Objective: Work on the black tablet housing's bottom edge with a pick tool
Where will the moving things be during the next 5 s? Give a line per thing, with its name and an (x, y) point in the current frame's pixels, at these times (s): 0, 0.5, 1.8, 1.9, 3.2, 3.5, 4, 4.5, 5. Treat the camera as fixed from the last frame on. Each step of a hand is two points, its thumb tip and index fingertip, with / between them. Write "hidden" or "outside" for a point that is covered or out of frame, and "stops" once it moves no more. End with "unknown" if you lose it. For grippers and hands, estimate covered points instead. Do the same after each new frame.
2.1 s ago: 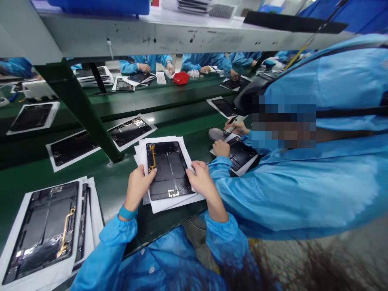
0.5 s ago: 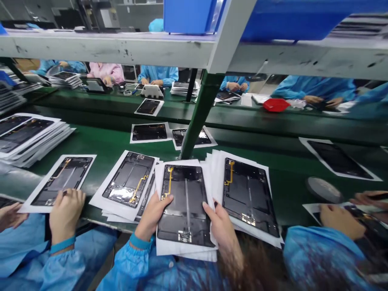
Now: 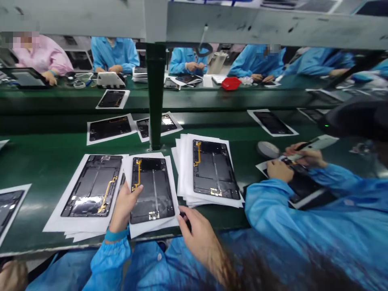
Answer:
left hand: (144, 184)/(141, 178) (145, 186)/(142, 178) (203, 188)/(200, 183) (202, 189)/(200, 184) (197, 183)/(196, 185) (195, 183)/(196, 184) (196, 187)/(199, 186) stops
right hand: (181, 213)/(177, 205) (214, 198)/(204, 190) (207, 186)/(204, 187) (206, 186)/(203, 186) (202, 185)/(200, 187) (204, 188)/(199, 187) (207, 193)/(202, 186) stops

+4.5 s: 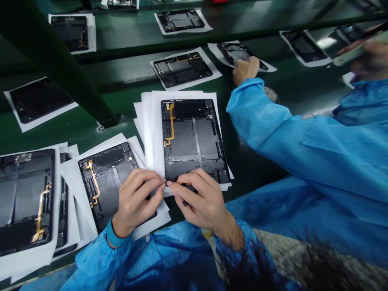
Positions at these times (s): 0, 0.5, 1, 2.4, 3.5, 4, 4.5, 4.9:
left hand: (161, 184)/(167, 185) (160, 186)/(166, 183) (158, 186)/(164, 183) (160, 179)/(151, 178) stops
right hand: (179, 188)/(167, 185) (178, 190)/(168, 185) (177, 182)/(172, 182) (169, 185)/(163, 188) (172, 183)/(165, 183) (172, 179)/(164, 182) stops

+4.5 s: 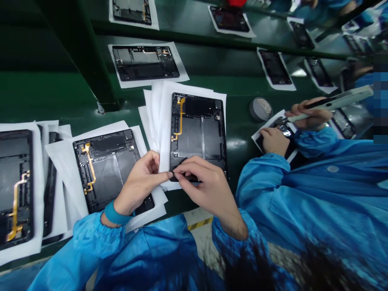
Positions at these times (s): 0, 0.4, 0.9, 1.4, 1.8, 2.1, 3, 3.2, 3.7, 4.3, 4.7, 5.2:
thin black pick tool: (190, 177) (192, 177) (193, 179) (192, 178) (191, 178) (192, 178) (188, 185) (190, 185) (188, 189) (187, 190) (190, 191) (191, 191)
left hand: (175, 173)/(158, 167) (176, 177)/(160, 168) (176, 175)/(161, 167) (176, 175)/(161, 168) (176, 175)/(160, 168) (177, 176)/(160, 167) (167, 167)/(160, 167) (170, 169)/(164, 171) (171, 171)/(167, 167) (175, 172)/(172, 166) (179, 174)/(171, 166) (179, 176)/(172, 165)
right hand: (182, 174)/(174, 175) (184, 174)/(175, 175) (184, 175)/(176, 176) (181, 174)/(176, 176) (181, 174)/(176, 176) (181, 174)/(176, 176) (186, 181)/(175, 173) (186, 181)/(178, 171) (186, 183)/(177, 174) stops

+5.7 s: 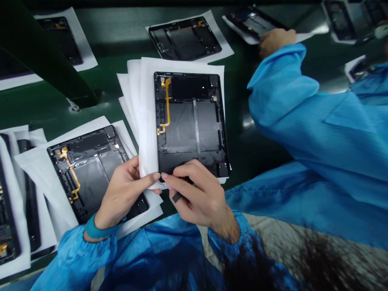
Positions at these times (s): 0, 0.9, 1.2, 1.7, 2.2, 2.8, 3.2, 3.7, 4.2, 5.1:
black tablet housing with orange flex cable: (190, 124) (183, 126) (179, 128) (179, 129) (191, 125) stops
thin black pick tool: (178, 196) (170, 183) (162, 181) (158, 184) (176, 197) (182, 202) stops
left hand: (165, 175)/(158, 167) (156, 177)/(156, 169) (154, 178)/(155, 168) (154, 178)/(154, 169) (155, 171)/(147, 178) (160, 171)/(151, 171) (162, 172)/(154, 169) (166, 170)/(158, 167) (164, 170)/(157, 170) (139, 164)/(145, 196)
right hand: (176, 187)/(163, 178) (164, 180)/(155, 178) (163, 179)/(154, 179) (161, 181)/(151, 183) (176, 191)/(165, 180) (178, 192)/(169, 176) (179, 192)/(167, 178) (178, 192)/(168, 177) (179, 190)/(168, 178) (177, 189)/(166, 178)

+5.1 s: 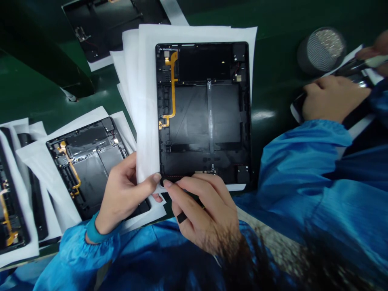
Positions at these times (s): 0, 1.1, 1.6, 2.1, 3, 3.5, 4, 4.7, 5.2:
black tablet housing with orange flex cable: (204, 113) (202, 115) (199, 115) (193, 116) (196, 114) (197, 115) (196, 114) (192, 115) (191, 115)
thin black pick tool: (183, 216) (183, 218) (177, 217) (176, 217) (189, 230) (193, 214) (198, 199) (207, 182) (237, 226)
left hand: (136, 164)/(144, 199) (131, 156)/(158, 182) (126, 154)/(160, 176) (134, 156)/(159, 170) (128, 155)/(159, 176) (160, 174)/(157, 172) (161, 175)/(152, 180) (165, 175)/(150, 177) (166, 175)/(152, 174)

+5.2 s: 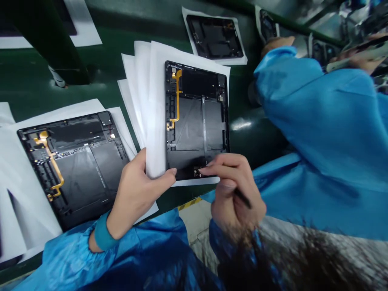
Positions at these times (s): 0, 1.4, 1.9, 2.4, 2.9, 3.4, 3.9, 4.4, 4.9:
thin black pick tool: (240, 195) (195, 185) (194, 198) (214, 205) (241, 194) (205, 182) (204, 183) (210, 186) (214, 186)
left hand: (173, 168)/(156, 169) (170, 167)/(158, 165) (172, 166)/(157, 169) (180, 164)/(159, 167) (172, 182)/(182, 189) (172, 166)/(163, 159) (173, 166)/(160, 168) (173, 168)/(156, 173) (172, 167)/(157, 171)
right hand: (219, 178)/(198, 170) (196, 180)/(187, 178) (192, 189)/(184, 168) (207, 194)/(196, 171) (227, 188)/(210, 176) (188, 177)/(183, 180) (186, 178)/(181, 182) (191, 180)/(187, 185) (195, 179)/(193, 185)

